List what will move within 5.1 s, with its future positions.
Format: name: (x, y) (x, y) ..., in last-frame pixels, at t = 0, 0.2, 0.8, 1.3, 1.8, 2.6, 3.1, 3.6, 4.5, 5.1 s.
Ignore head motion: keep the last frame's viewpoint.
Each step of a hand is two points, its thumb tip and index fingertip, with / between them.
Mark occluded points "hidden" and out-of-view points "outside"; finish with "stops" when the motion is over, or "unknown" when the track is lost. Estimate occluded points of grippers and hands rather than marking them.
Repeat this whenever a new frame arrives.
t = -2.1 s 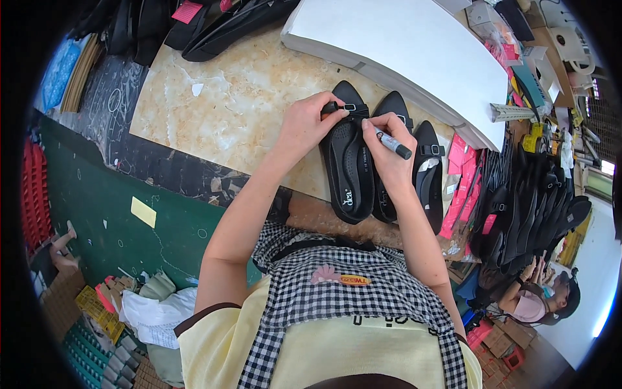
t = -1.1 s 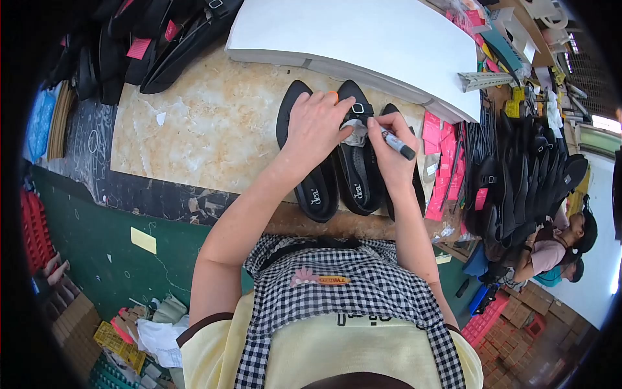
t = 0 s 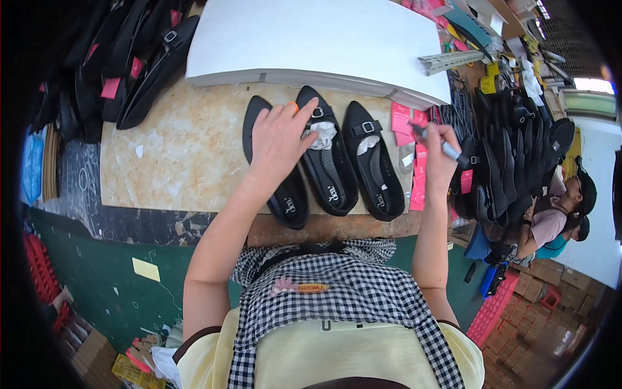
black marker pen: (447, 149) (417, 162) (397, 160) (430, 184) (402, 242) (430, 175) stops
black marker cap: hidden hidden hidden (349, 177) (361, 225) hidden hidden hidden hidden hidden
black buckled flat shoe: (280, 183) (280, 183) (280, 183) (280, 183) (280, 183) (280, 183) (280, 183) (280, 183) (280, 183) (283, 153)
white tissue paper: hidden hidden hidden hidden hidden hidden (318, 36) (372, 220) (283, 169) (263, 153)
left hand: (318, 134)/(321, 105) (365, 180)/(367, 164) (362, 184)/(353, 175) (358, 191)/(354, 174) (366, 230)/(372, 216) (251, 172)/(234, 149) (321, 33)/(325, 13) (358, 215)/(355, 198) (289, 166)/(277, 143) (325, 223)/(315, 218)
right hand: (418, 127)/(417, 133) (395, 144)/(397, 147) (378, 140)/(384, 141) (411, 169)/(411, 174) (371, 219)/(377, 220) (395, 171)/(400, 171) (395, 185)/(399, 170) (357, 200)/(349, 168) (302, 198)/(304, 135) (281, 149)/(277, 140)

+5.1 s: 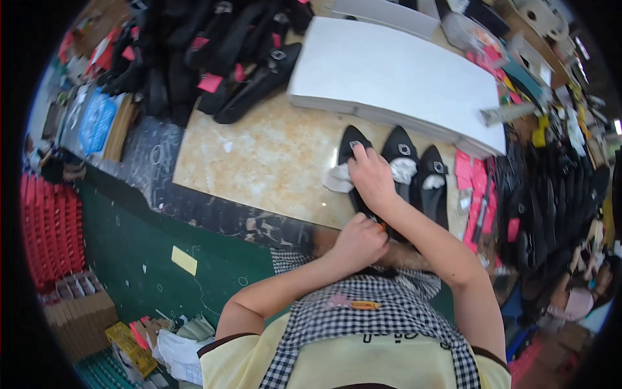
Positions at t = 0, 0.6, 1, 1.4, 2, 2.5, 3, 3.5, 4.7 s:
black buckled flat shoe: (360, 180) (363, 185) (329, 177) (348, 171) (349, 156) (341, 158) (346, 161) (330, 170) (289, 167)
black buckled flat shoe: (401, 173) (401, 173) (401, 173) (401, 173) (401, 173) (401, 173) (401, 173) (401, 173) (375, 169)
white tissue paper: (342, 177) (352, 164) (328, 155) (352, 145) (346, 131) (338, 134) (358, 148) (339, 151) (300, 157)
white tissue paper: (403, 170) (403, 170) (403, 170) (403, 170) (403, 170) (403, 170) (403, 170) (403, 170) (378, 148)
thin black plastic stick: hidden hidden hidden (486, 178) (401, 175) (391, 182) (381, 179) hidden hidden
left hand: (385, 248)/(377, 242) (343, 224)/(344, 208) (321, 186)/(316, 171) (325, 171)/(354, 179) (316, 163)/(350, 156) (306, 169)/(338, 156) (329, 181)/(347, 168) (319, 175)/(329, 176) (340, 167)/(368, 169)
right hand: (357, 176)/(356, 168) (404, 175)/(410, 151) (496, 196)/(497, 197) (488, 182)/(487, 171) (415, 216)/(418, 194) (397, 210)/(395, 187) (381, 196)/(384, 183) (436, 199)/(437, 187) (517, 234)/(518, 223)

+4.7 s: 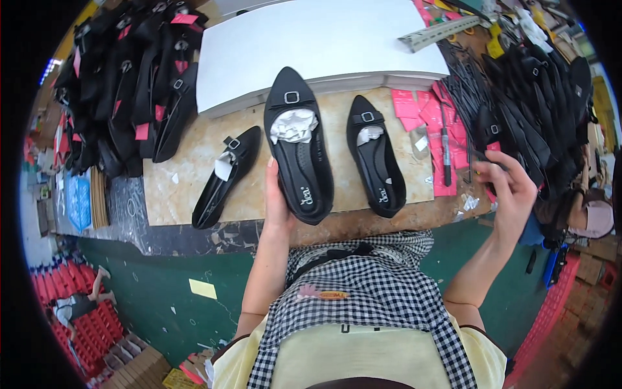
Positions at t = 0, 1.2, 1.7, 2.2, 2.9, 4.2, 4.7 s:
black buckled flat shoe: (298, 148) (290, 143) (302, 156) (314, 151) (316, 152) (269, 177) (269, 177)
black buckled flat shoe: (375, 156) (375, 156) (375, 156) (375, 156) (375, 156) (324, 145) (312, 144)
white tissue paper: (294, 126) (287, 126) (297, 137) (306, 128) (306, 127) hidden hidden
white tissue paper: (369, 134) (369, 134) (369, 134) (369, 134) (369, 134) (319, 116) (306, 121)
thin black plastic stick: (491, 163) (313, 149) (310, 152) (332, 162) (323, 153) hidden hidden
thin black plastic stick: hidden hidden hidden hidden hidden (469, 143) (332, 149)
left hand: (262, 160)/(300, 149) (261, 165)/(281, 142) (267, 175)/(296, 160) (279, 169)/(312, 160) (288, 172)/(311, 160) (299, 152)/(326, 146) (308, 161)/(305, 142)
right hand: (488, 163)/(484, 150) (339, 188)/(334, 167) (319, 183)/(319, 164) (355, 191)/(347, 178) (326, 184)/(330, 165) (457, 168)/(466, 151) (359, 182)/(347, 166)

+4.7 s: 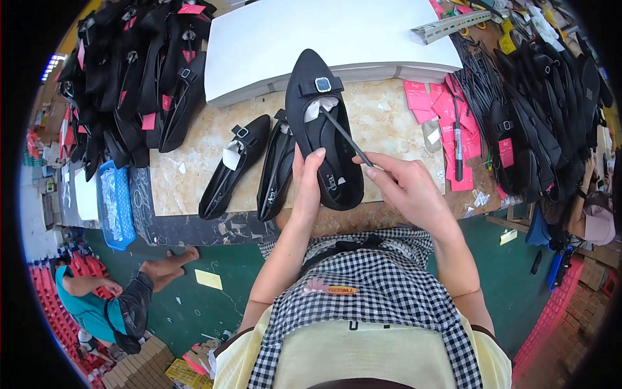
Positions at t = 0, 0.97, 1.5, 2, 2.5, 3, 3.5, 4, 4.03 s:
black buckled flat shoe: (277, 167) (273, 154) hidden hidden hidden hidden hidden hidden hidden
black buckled flat shoe: (325, 131) (302, 184) hidden hidden hidden hidden hidden hidden hidden
black buckled flat shoe with pink tag: hidden hidden hidden hidden hidden (360, 161) (312, 157) stops
black buckled flat shoe with pink tag: hidden hidden hidden hidden hidden (531, 142) (506, 116) (403, 148) (403, 148)
left hand: (320, 149)/(318, 130) (283, 187)/(277, 170) (37, 148)/(40, 151) (300, 145)/(311, 133) (434, 222)/(444, 199) (294, 159)/(302, 158) (361, 208)/(359, 180) (359, 179)/(355, 161) (359, 178)/(355, 162)
right hand: (372, 172)/(361, 155) (381, 166)/(374, 158) (368, 171)/(361, 163) (492, 180)/(498, 168) (524, 182)/(536, 173) (365, 196)/(358, 170) (491, 158)/(496, 154) (447, 168)/(448, 154) (448, 165)/(449, 151)

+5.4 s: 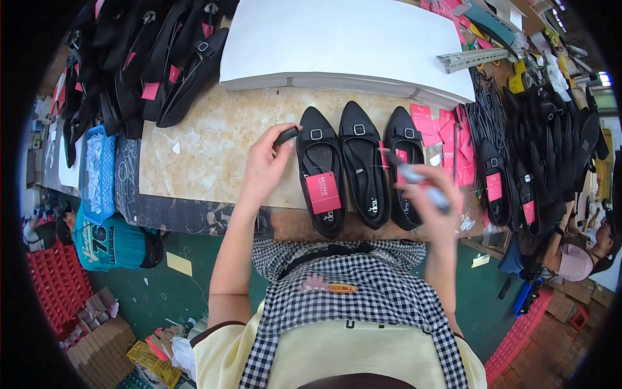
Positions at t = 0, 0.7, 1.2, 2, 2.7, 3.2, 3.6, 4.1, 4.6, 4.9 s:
black marker pen: (420, 182) (343, 165) (342, 167) (340, 170) (429, 168) (427, 165) (475, 189) (471, 184) (468, 188) (468, 188)
black marker cap: (286, 136) (299, 138) (298, 138) (299, 138) (398, 140) (394, 138) (429, 154) (465, 173) stops
black buckled flat shoe with pink tag: (322, 173) (316, 171) (318, 173) (322, 173) (339, 170) stops
black buckled flat shoe with pink tag: (406, 163) (406, 163) (406, 163) (406, 163) (409, 169) (413, 169) (425, 166) stops
white tissue paper: hidden hidden hidden hidden hidden hidden hidden (360, 36) (443, 238) (461, 169)
left hand: (305, 151)/(305, 140) (314, 150)/(307, 132) (313, 149)/(306, 132) (312, 148)/(305, 130) (390, 145)/(398, 128) (389, 144)/(395, 128) (439, 195)/(452, 180) (351, 35)/(345, 15) (413, 203)/(413, 187) (419, 170)/(418, 146)
right hand: (417, 185)/(420, 179) (330, 161)/(334, 152) (331, 161)/(336, 154) (330, 161)/(336, 153) (419, 158)/(423, 151) (417, 157)/(421, 151) (473, 187)/(479, 171) (468, 196)/(479, 177) (411, 206)/(400, 179) (438, 174)/(450, 149)

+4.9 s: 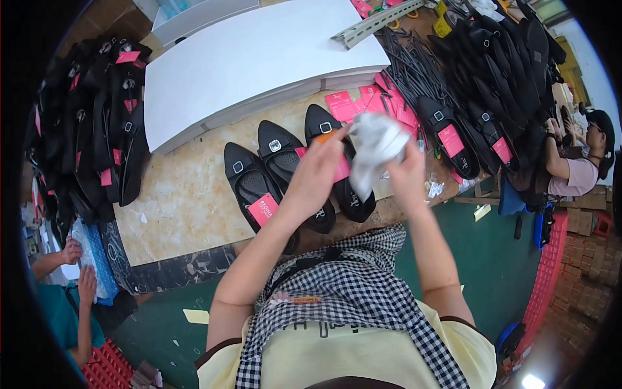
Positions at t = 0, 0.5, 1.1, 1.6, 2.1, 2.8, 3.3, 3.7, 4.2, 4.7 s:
black buckled flat shoe with pink tag: (287, 170) (287, 170) (287, 170) (287, 170) (303, 184) (284, 166) (290, 170) stops
black buckled flat shoe with pink tag: (337, 163) (327, 155) stops
white tissue paper: (375, 146) (324, 148) (320, 139) stops
white tissue paper: hidden hidden (246, 63) (309, 206) (404, 125) (304, 180) (290, 165) hidden hidden hidden
white tissue paper: hidden hidden hidden hidden hidden hidden hidden (239, 63) (326, 186) (261, 165)
left hand: (348, 160)/(343, 136) (363, 219)/(348, 189) (251, 69)/(245, 49) (276, 181)/(271, 168) (302, 154)/(287, 139) (340, 243)/(328, 196) (341, 240)/(329, 186) (263, 63)/(249, 43) (321, 200)/(312, 187) (281, 220)/(274, 211)
right hand: (370, 156)/(375, 125) (330, 154)/(325, 128) (363, 174)/(368, 146) (323, 190)/(322, 144) (400, 130)/(398, 108) (312, 170)/(303, 158) (292, 159)/(283, 128) (329, 154)/(324, 126) (333, 167)/(316, 162) (264, 189)/(254, 157)

